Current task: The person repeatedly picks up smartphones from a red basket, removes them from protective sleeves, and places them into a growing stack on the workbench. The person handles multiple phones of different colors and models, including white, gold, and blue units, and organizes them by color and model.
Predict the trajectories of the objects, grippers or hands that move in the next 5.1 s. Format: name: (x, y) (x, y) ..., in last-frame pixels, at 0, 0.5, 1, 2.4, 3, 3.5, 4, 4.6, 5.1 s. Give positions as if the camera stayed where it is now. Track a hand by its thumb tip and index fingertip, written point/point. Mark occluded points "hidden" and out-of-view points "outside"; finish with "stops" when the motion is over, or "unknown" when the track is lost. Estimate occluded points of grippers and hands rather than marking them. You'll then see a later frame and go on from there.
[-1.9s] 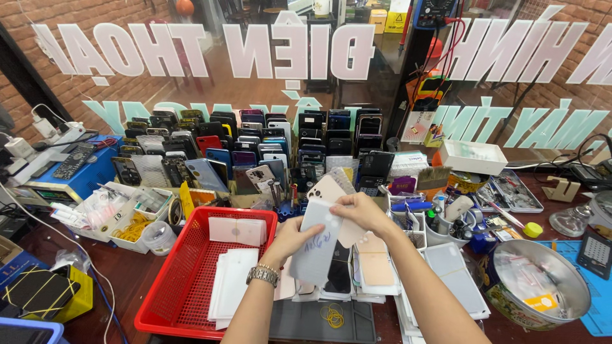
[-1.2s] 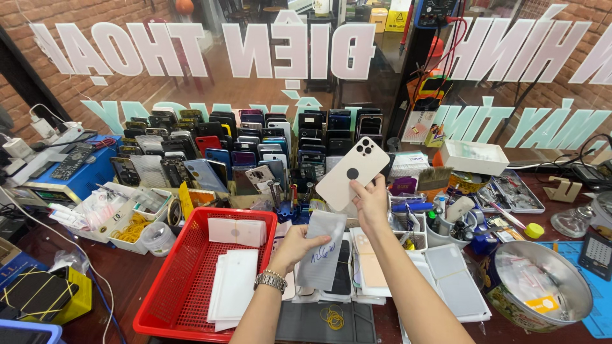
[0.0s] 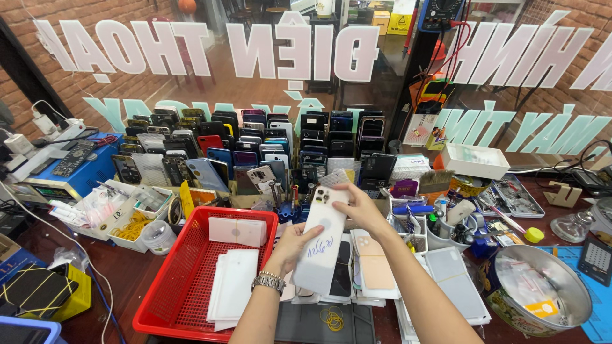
gold phone back panel: (324, 222) (303, 228) hidden hidden hidden hidden hidden hidden hidden
translucent sleeve with blue handwriting: (319, 248) (304, 234) (278, 233) (281, 246) (292, 227) (323, 245) (324, 246) (341, 240) (336, 217)
stack of sleeved phone backs: (232, 286) (232, 286) (232, 289) (237, 276) (273, 240) (313, 244) (315, 246) (311, 251) (309, 259)
left hand: (321, 229)/(325, 231) (300, 216)/(303, 215) (237, 276)/(199, 279) (248, 271)/(228, 268) (263, 217)/(276, 216) (310, 222)/(306, 225) (303, 224)/(321, 221) (305, 231)/(320, 229) (290, 222)/(326, 234)
right hand: (334, 205)/(332, 191) (310, 220)/(310, 208) (285, 225)/(285, 221) (286, 234)/(281, 233) (291, 218)/(294, 205) (320, 238)/(320, 224) (320, 238)/(334, 218) (336, 227)/(333, 224) (337, 215)/(327, 202)

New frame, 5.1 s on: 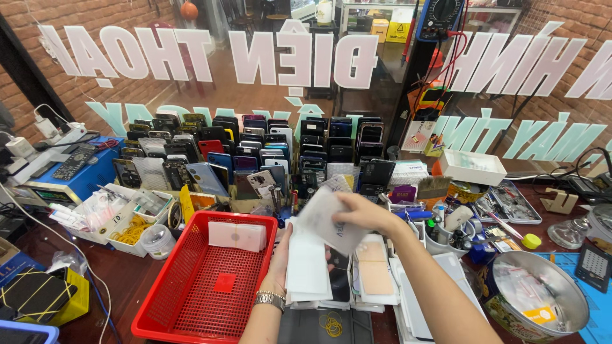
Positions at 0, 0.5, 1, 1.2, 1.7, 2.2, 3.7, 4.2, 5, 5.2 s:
translucent sleeve with blue handwriting: (335, 220) (321, 225) (309, 229) (319, 232) hidden hidden hidden hidden hidden hidden
stack of sleeved phone backs: (308, 261) (304, 254) (301, 229) (313, 231) (318, 224) (319, 245) (296, 251) (313, 250) (309, 268) (300, 242)
left hand: (290, 225)/(325, 236) (283, 228)/(308, 233) (302, 221)/(301, 212) (294, 204)/(283, 197) (300, 215)/(309, 218) (314, 233)/(328, 231) (295, 241)/(301, 240) (311, 240)/(317, 239) (318, 257)/(320, 248) (306, 234)/(307, 231)
right hand: (336, 218)/(326, 205) (300, 264)/(283, 254) (325, 244)/(316, 239) (331, 248)/(322, 239) (327, 238)/(334, 226) (333, 235)/(331, 228) (323, 304)/(326, 300) (329, 236)/(330, 220) (301, 228)/(301, 236) (310, 239)/(309, 245)

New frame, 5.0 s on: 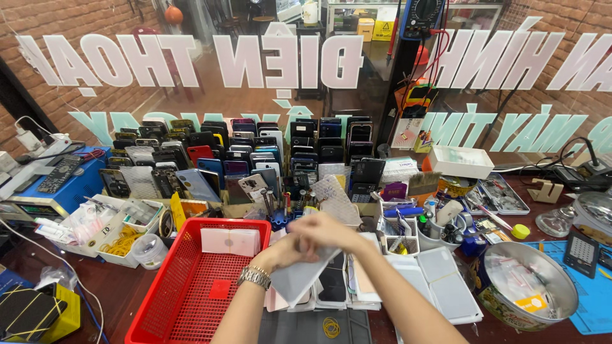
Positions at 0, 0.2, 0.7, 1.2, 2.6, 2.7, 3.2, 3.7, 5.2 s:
stack of sleeved phone backs: (302, 268) (293, 242) (302, 236) (273, 238) (224, 244) (222, 243) (229, 243) stops
bundle of gold phone backs: (297, 277) (297, 277) (297, 277) (297, 277) (297, 277) (297, 277) (297, 277) (300, 260) (323, 251)
bundle of assorted-color phone backs: (272, 280) (272, 280) (272, 280) (272, 280) (272, 280) (272, 280) (272, 280) (275, 261) (382, 238)
left hand: (311, 255)/(313, 246) (298, 233)/(299, 231) (303, 226)/(296, 217) (275, 235)/(274, 234) (239, 262)/(231, 246) (240, 261)/(233, 246) (261, 232)/(264, 227) (280, 266)/(262, 261) (316, 246)/(304, 245)
right hand: (293, 228)/(292, 236) (302, 238)/(301, 245) (310, 225)/(304, 225) (298, 219)/(305, 185) (246, 244)/(239, 230) (245, 246)/(241, 231) (297, 215)/(296, 210) (290, 262)/(294, 258) (389, 240)/(376, 239)

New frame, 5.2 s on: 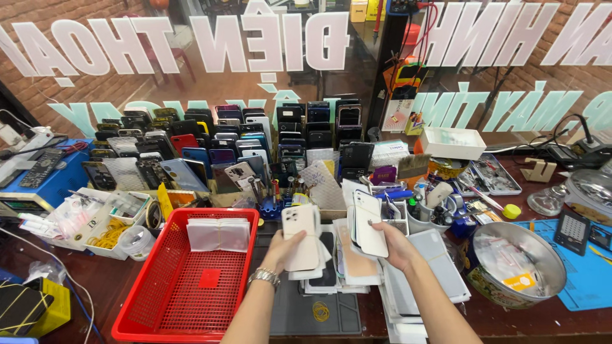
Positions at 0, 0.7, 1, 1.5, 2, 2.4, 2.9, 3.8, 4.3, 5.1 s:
bundle of gold phone backs: (302, 239) (364, 227) (350, 238) stops
bundle of assorted-color phone backs: (367, 223) (387, 222) (369, 223) (306, 239) (304, 255) (307, 265) (304, 254) (303, 244) (313, 245) (361, 227)
stack of empty white sleeves: hidden hidden hidden hidden hidden hidden hidden (287, 216) (279, 226) (319, 244)
white phone back panel: (370, 225) (389, 223) (373, 225) (309, 244) (306, 261) (304, 275) (301, 261) (310, 249) (318, 247) (350, 239)
left hand: (304, 233)/(292, 232) (350, 227)/(335, 221) (322, 235)/(308, 226) (301, 233)/(308, 229) (311, 258)/(308, 239) (311, 268)/(311, 248) (304, 257)/(308, 246) (297, 230)/(299, 225) (277, 227)/(286, 225) (319, 246)/(300, 233)
right hand: (375, 224)/(363, 224) (395, 223)/(384, 222) (377, 225)/(368, 219) (311, 246)/(311, 227) (305, 247)/(311, 244) (297, 236)/(307, 245) (355, 196)/(349, 199) (314, 238)/(307, 236) (319, 236)/(308, 237) (367, 222)/(356, 225)

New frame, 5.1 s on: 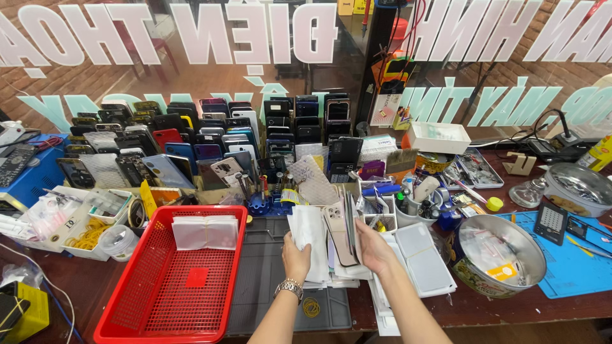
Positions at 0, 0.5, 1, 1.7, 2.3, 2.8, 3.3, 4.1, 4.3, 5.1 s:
bundle of assorted-color phone backs: (351, 226) (354, 232) (354, 233) (304, 240) (330, 235) (356, 231) (357, 230) (350, 237) stops
white phone back panel: (340, 238) (358, 233) (354, 234) (307, 243) (330, 238) (349, 236) (348, 236) (349, 224) (322, 228) (276, 271)
left hand: (309, 246)/(290, 233) (301, 250)/(280, 237) (304, 250)/(285, 239) (292, 226)/(292, 226) (322, 221)/(319, 215) (334, 233)/(327, 215) (336, 231)/(327, 218) (297, 239)/(288, 240) (305, 222)/(305, 226) (270, 263)/(262, 259)
right hand: (356, 220)/(345, 223) (354, 224)/(357, 222) (349, 226)/(357, 217) (304, 233)/(313, 222) (331, 233)/(335, 220) (353, 230)/(356, 216) (353, 229)/(358, 212) (351, 213)/(354, 211) (328, 218)/(330, 214) (306, 246)/(310, 244)

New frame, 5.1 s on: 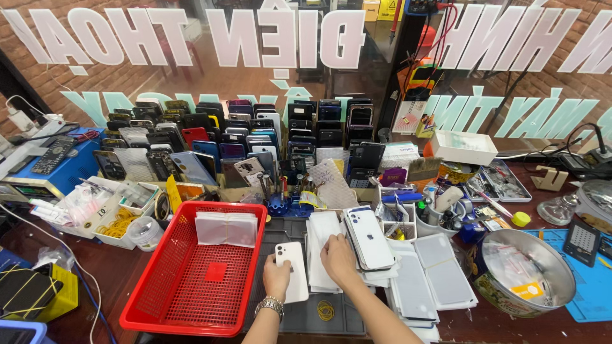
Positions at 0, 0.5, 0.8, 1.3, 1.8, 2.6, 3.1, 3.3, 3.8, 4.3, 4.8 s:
white phone back panel: (292, 271) (300, 250) (288, 244) (301, 237) (315, 240) (326, 195) (313, 215) (315, 220) (292, 261) hidden hidden
plain translucent sleeve: hidden (319, 241) (302, 237) (307, 213) (300, 246) (303, 243) (297, 267) (302, 263) (292, 265) (286, 266) (275, 269)
left hand: (287, 262)/(279, 258) (291, 240)/(295, 241) (279, 237)/(284, 237) (288, 228)/(292, 227) (291, 218)/(296, 220) (305, 235)/(304, 235) (300, 232)/(305, 237) (303, 234)/(307, 239) (289, 234)/(286, 234) (304, 242)/(296, 236) (313, 247)/(303, 249)
right hand: (323, 249)/(328, 247) (330, 243)/(328, 242) (331, 259)/(329, 254) (309, 232)/(319, 224) (315, 237)/(316, 228) (330, 198)/(337, 184) (316, 211)/(319, 196) (321, 206)/(329, 184) (316, 233)/(317, 224) (332, 256)/(334, 251) (332, 255)/(332, 255)

